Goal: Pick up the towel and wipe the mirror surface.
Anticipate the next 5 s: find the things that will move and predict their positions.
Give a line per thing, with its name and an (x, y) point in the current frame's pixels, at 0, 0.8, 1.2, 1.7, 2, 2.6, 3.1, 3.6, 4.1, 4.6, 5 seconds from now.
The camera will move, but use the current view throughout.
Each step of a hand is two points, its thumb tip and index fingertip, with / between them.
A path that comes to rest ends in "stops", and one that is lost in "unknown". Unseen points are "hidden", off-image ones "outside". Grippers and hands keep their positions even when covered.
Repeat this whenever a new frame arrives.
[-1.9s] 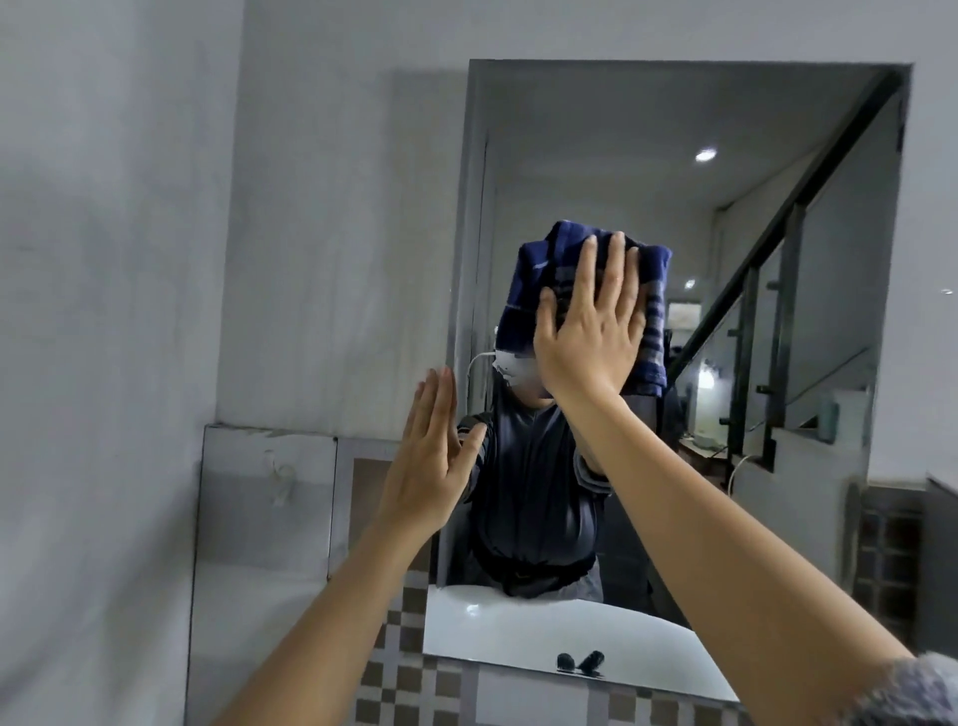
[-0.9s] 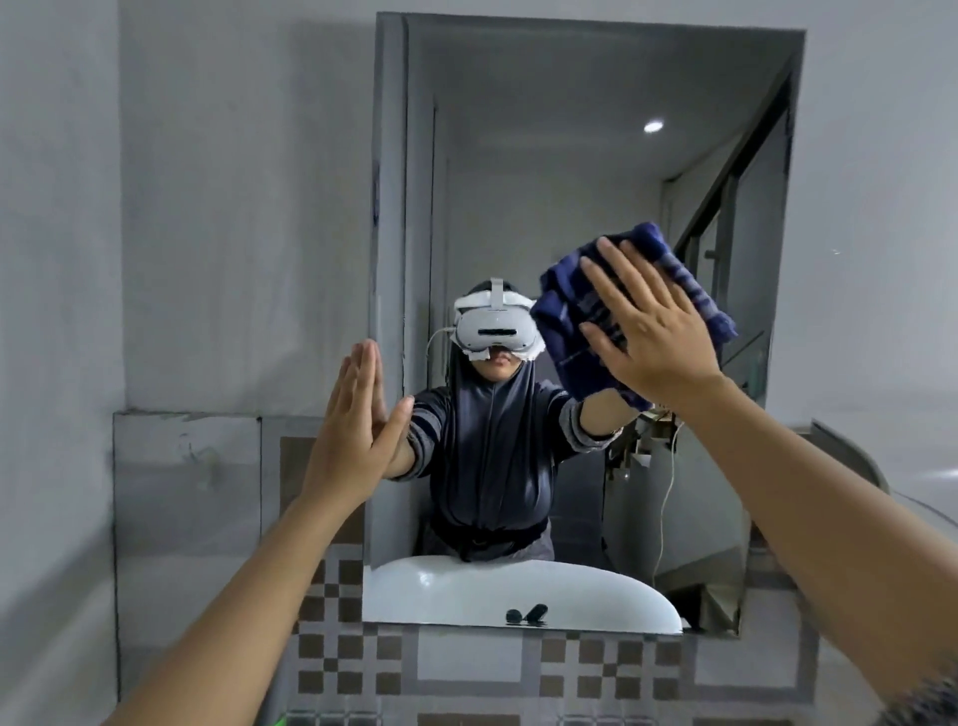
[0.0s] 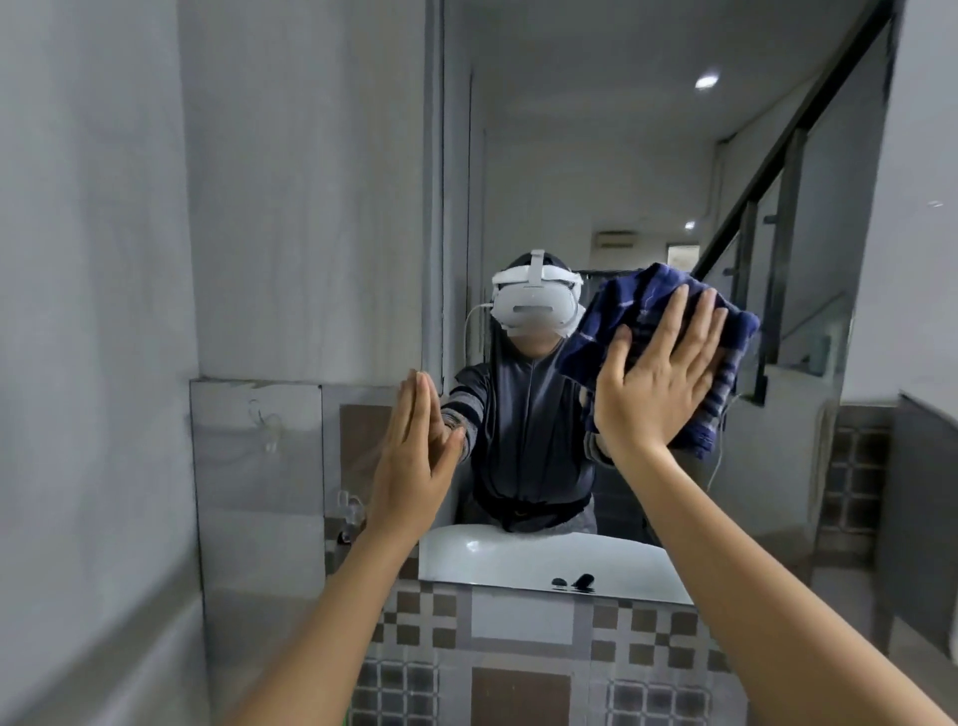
blue plaid towel: (659, 355) (497, 340) (640, 370) (791, 431) (732, 465) (521, 402) (548, 430) (738, 461) (760, 511) (606, 525) (492, 517)
left hand: (465, 427)/(421, 366) (456, 452)/(417, 396) (462, 452)/(417, 395) (461, 454)/(418, 398) (463, 474)/(421, 417) (453, 503)/(413, 449) (454, 505)/(415, 449) (457, 508)/(416, 451) (455, 492)/(421, 437) (433, 431)/(423, 375) (428, 434)/(419, 376)
right hand: (630, 330)/(691, 289) (464, 360)/(444, 307) (601, 386)/(589, 327) (766, 407)/(827, 367) (714, 434)/(779, 410) (482, 399)/(489, 340) (515, 450)/(482, 404) (703, 463)/(717, 405) (741, 486)/(800, 454) (594, 492)/(651, 478) (468, 506)/(501, 461)

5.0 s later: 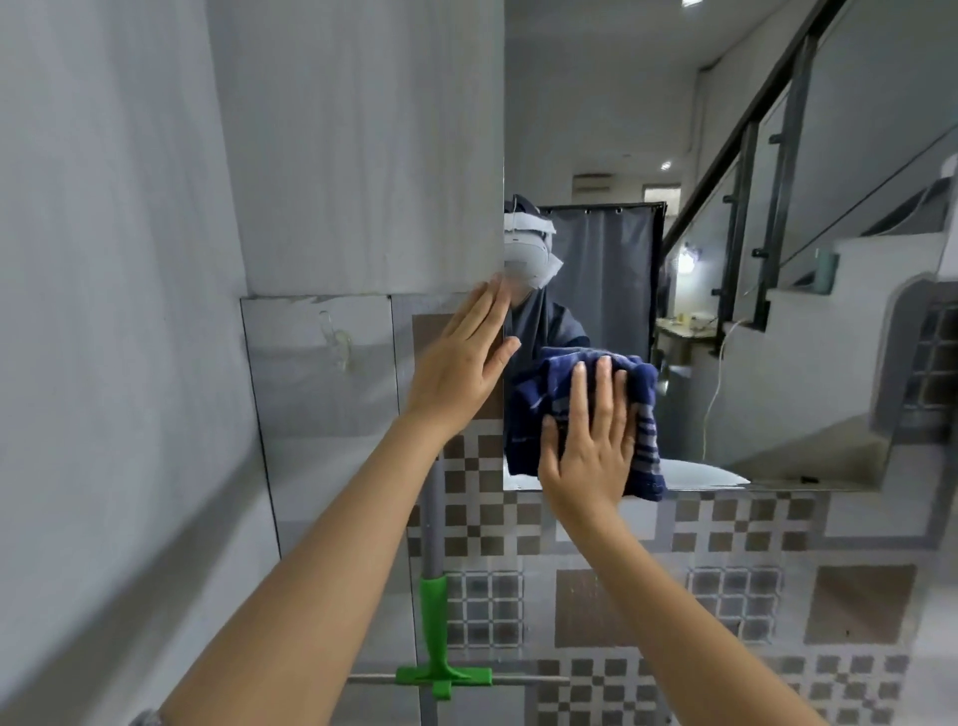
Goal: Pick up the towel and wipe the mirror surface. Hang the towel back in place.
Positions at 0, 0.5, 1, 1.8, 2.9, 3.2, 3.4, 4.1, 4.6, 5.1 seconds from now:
blue plaid towel: (584, 419) (578, 447) (780, 430) (690, 476) (565, 482) (571, 485) (570, 515) (601, 625) (595, 600) (563, 667)
left hand: (516, 337)/(505, 274) (511, 340)/(496, 283) (532, 366)/(497, 321) (541, 376)/(504, 322) (511, 466)/(505, 450) (515, 464)/(512, 461) (536, 467)/(534, 465) (562, 537)/(555, 524) (548, 635)/(550, 591) (527, 609)/(522, 562)
right hand: (557, 411)/(589, 363) (548, 474)/(519, 433) (737, 448)/(727, 394) (662, 461)/(705, 424) (539, 504)/(531, 447) (542, 509)/(540, 449) (577, 509)/(579, 455) (639, 555)/(634, 537) (594, 528)/(575, 510) (554, 547)/(538, 532)

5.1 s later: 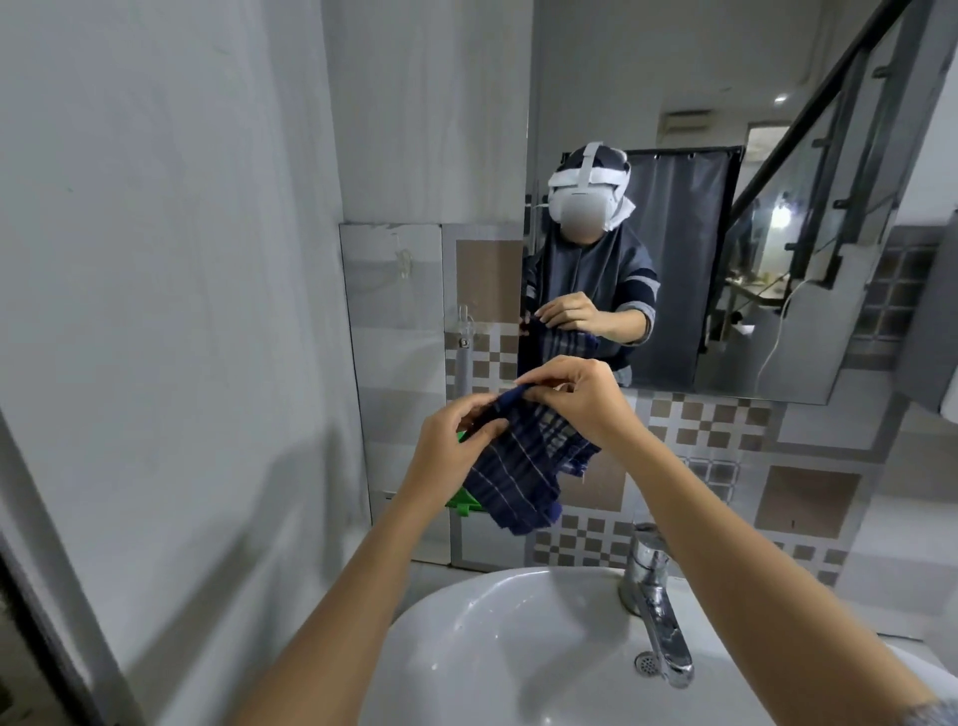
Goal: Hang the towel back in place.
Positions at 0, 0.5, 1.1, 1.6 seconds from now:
blue plaid towel: (524, 457) (428, 340) (407, 282) (396, 291)
left hand: (504, 420)/(506, 395) (401, 296)/(408, 283) (381, 235)/(388, 224) (378, 257)/(384, 250)
right hand: (528, 390)/(519, 381) (445, 283)/(440, 275) (428, 231)/(416, 234) (422, 260)/(414, 256)

